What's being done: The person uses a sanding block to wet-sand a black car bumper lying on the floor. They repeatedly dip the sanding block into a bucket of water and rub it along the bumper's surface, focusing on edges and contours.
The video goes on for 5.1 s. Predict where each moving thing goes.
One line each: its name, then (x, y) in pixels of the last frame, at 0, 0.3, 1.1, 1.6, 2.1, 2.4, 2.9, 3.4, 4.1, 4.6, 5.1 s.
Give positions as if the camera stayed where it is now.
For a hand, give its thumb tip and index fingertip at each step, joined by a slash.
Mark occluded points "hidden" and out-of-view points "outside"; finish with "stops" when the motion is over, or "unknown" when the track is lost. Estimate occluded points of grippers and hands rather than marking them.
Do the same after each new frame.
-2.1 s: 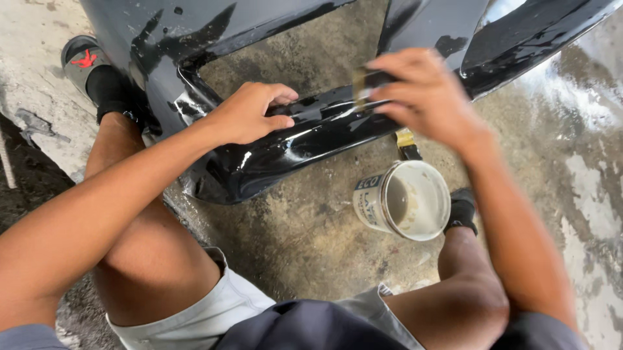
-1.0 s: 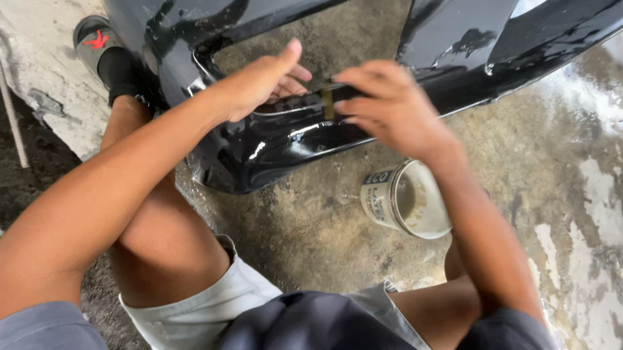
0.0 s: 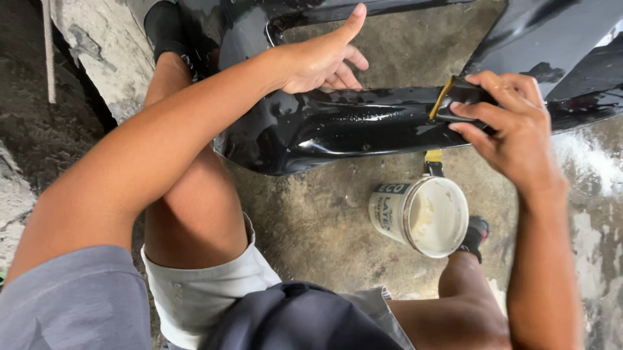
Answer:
black car bumper: (399, 112) (428, 109) (467, 92) (441, 109) (464, 107) (416, 115) (437, 111) (441, 110) (444, 108) (442, 111) (450, 107)
black sandpaper with yellow backing: (459, 100) (442, 100) (400, 101) (388, 105) (377, 108) (435, 100) (400, 116) (369, 131) (370, 149) (336, 159) (434, 145)
left hand: (354, 11)/(361, 64) (349, 14)/(358, 66) (338, 14)/(354, 64) outside/(354, 59) (339, 3)/(355, 58) (341, 7)/(357, 59) (344, 4)/(359, 56) (346, 16)/(359, 55) (351, 23)/(364, 57) (352, 21)/(364, 55) (358, 37)/(365, 58)
right hand: (442, 130)/(445, 108) (336, 131)/(329, 113) (410, 123)/(405, 109) (321, 129)/(317, 116) (387, 130)/(389, 117) (439, 123)/(437, 109) (330, 143)/(326, 127) (369, 156)/(380, 145) (365, 159)/(376, 144) (337, 171)/(349, 158) (421, 142)/(441, 133)

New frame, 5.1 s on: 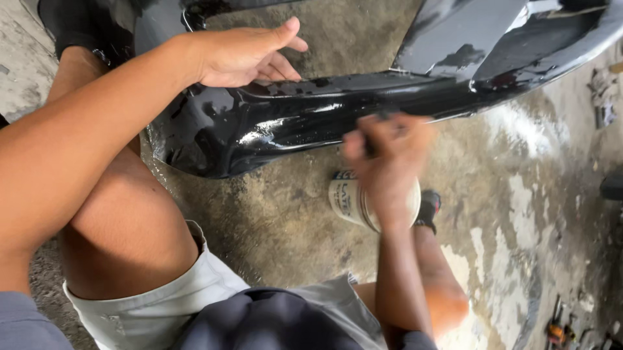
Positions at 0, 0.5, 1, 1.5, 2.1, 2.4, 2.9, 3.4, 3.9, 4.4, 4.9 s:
black car bumper: (389, 92) (385, 96) (389, 98) (382, 96) (372, 92) (373, 94) (377, 93) (368, 93) (378, 105) (378, 78) (368, 47)
black sandpaper with yellow backing: (378, 131) (452, 116) (455, 126) (396, 204) (382, 195) (403, 184) (401, 189) hidden hidden hidden hidden
left hand: (291, 24)/(304, 46) (297, 40)/(304, 51) (307, 79)/(306, 66) (316, 107)/(300, 75) (308, 106)/(294, 73) (305, 116)/(294, 73) (298, 167)/(335, 82) (295, 154)/(337, 81) (311, 168)/(357, 101) (300, 126)/(361, 64) (239, 53)/(310, 9)
right hand: (365, 129)/(383, 118) (439, 110)/(466, 100) (440, 145)/(452, 129) (395, 208)/(394, 202) (373, 195)/(396, 165) (392, 186)/(417, 159) (392, 185)/(406, 176) (530, 98)/(491, 87) (516, 66)/(503, 51) (517, 68)/(507, 47) (458, 71)/(457, 56)

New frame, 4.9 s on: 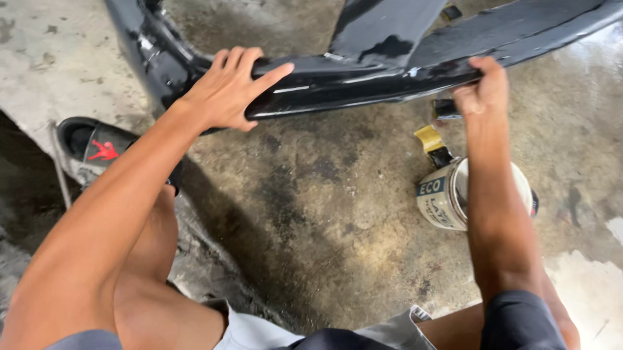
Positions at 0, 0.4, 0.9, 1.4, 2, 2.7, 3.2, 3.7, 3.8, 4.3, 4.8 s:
black car bumper: (360, 73) (328, 93) (319, 79) (312, 99) (306, 93) (293, 79) (286, 95) (301, 130) (302, 132) (290, 125) (289, 117)
white plastic bucket: (458, 196) (458, 196) (458, 196) (458, 196) (458, 196) (458, 196) (458, 196) (458, 196) (458, 196) (469, 201) (472, 253)
left hand: (250, 125)/(290, 68) (223, 136)/(253, 90) (157, 111)/(202, 87) (168, 132)/(205, 100) (194, 149)/(175, 118) (109, 56)/(132, 49) (113, 80)/(138, 73) (109, 91)/(134, 101) (108, 92)/(131, 100) (135, 101)/(142, 102) (218, 146)/(221, 124)
right hand: (473, 53)/(467, 39) (477, 65)/(461, 59) (382, 97)/(376, 93) (359, 127)/(360, 124) (496, 83)/(448, 78) (374, 101)/(337, 98) (349, 133)/(332, 141) (582, 167)/(598, 144) (542, 192)/(558, 166) (456, 226)/(454, 219) (462, 298)/(458, 293)

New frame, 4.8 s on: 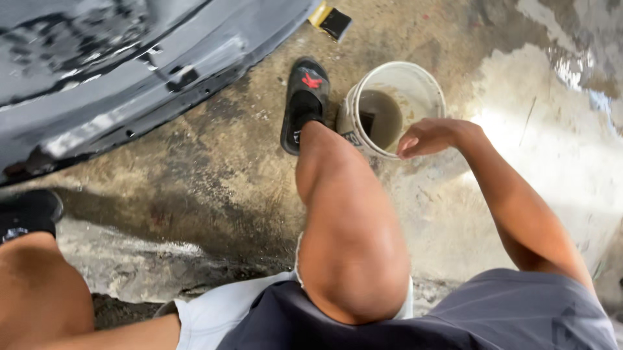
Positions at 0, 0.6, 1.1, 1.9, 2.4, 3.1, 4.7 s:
black car bumper: (117, 68) (129, 63) (114, 61) (106, 60) (102, 43) (87, 32) hidden
black sandpaper with yellow backing: (367, 122) (374, 119) (380, 117) (366, 122) hidden hidden outside
left hand: (52, 154)/(28, 126) (71, 199)/(83, 179) (62, 197)/(75, 184) (91, 209)/(100, 194) (88, 211)/(97, 188) (89, 200)/(94, 186) unknown
right hand: (404, 156)/(401, 152) (360, 146)/(361, 125) (385, 133)/(375, 108) (370, 135)/(365, 106) (366, 127)/(362, 114) (364, 128)/(370, 120) (166, 27)/(134, 8)

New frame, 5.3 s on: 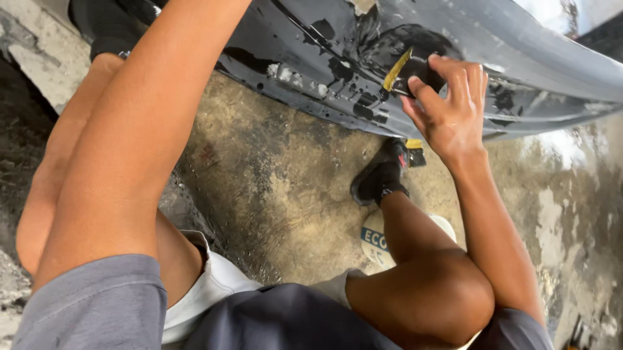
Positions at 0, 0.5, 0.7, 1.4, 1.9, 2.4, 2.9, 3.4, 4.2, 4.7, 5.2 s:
black sandpaper with yellow backing: (411, 74) (480, 104) (486, 119) (421, 144) (408, 137) (413, 155) (412, 168) (429, 182) (435, 171) (446, 160) (431, 147)
small yellow sanding block: hidden hidden hidden hidden hidden (404, 163) (386, 159) (327, 162) (298, 154) stops
right hand: (409, 99)/(420, 84) (517, 105)/(504, 92) (506, 123)/(508, 92) (444, 136)/(450, 129) (435, 167)/(438, 160) (445, 179)/(442, 172) (460, 181)/(457, 177) (458, 176)/(461, 174) (484, 165)/(472, 172) (465, 148)/(468, 142) (464, 141)/(477, 126)

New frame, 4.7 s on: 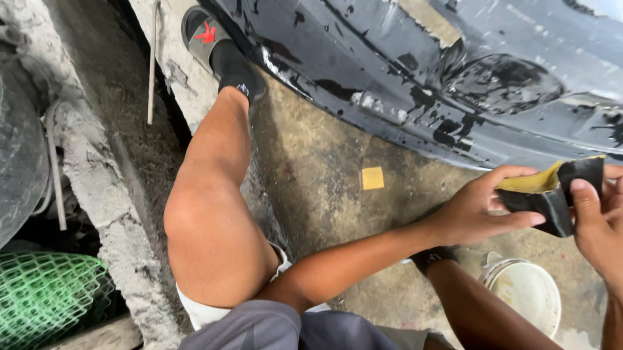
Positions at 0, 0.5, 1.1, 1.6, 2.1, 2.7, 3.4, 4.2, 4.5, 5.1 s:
black sandpaper with yellow backing: (550, 194) (529, 177) (521, 167) (517, 172) (516, 164) (518, 175) (520, 167) (535, 158) (526, 158) (536, 195)
left hand: (532, 218)/(524, 181) (510, 182)/(513, 159) (520, 181)/(521, 151) (514, 182)/(519, 124) (518, 177)/(511, 136) (519, 189)/(518, 160) (511, 168)/(507, 161) (517, 162)/(510, 146) (511, 153)/(508, 137) (506, 189)/(509, 166)
right hand: (578, 182)/(583, 176) (575, 174)/(593, 156) (526, 185)/(533, 165) (537, 183)/(539, 160) (499, 198)/(555, 123) (511, 204)/(547, 148) (498, 199)/(552, 134) (540, 179)/(557, 159) (534, 187)/(541, 165) (568, 202)/(551, 190)

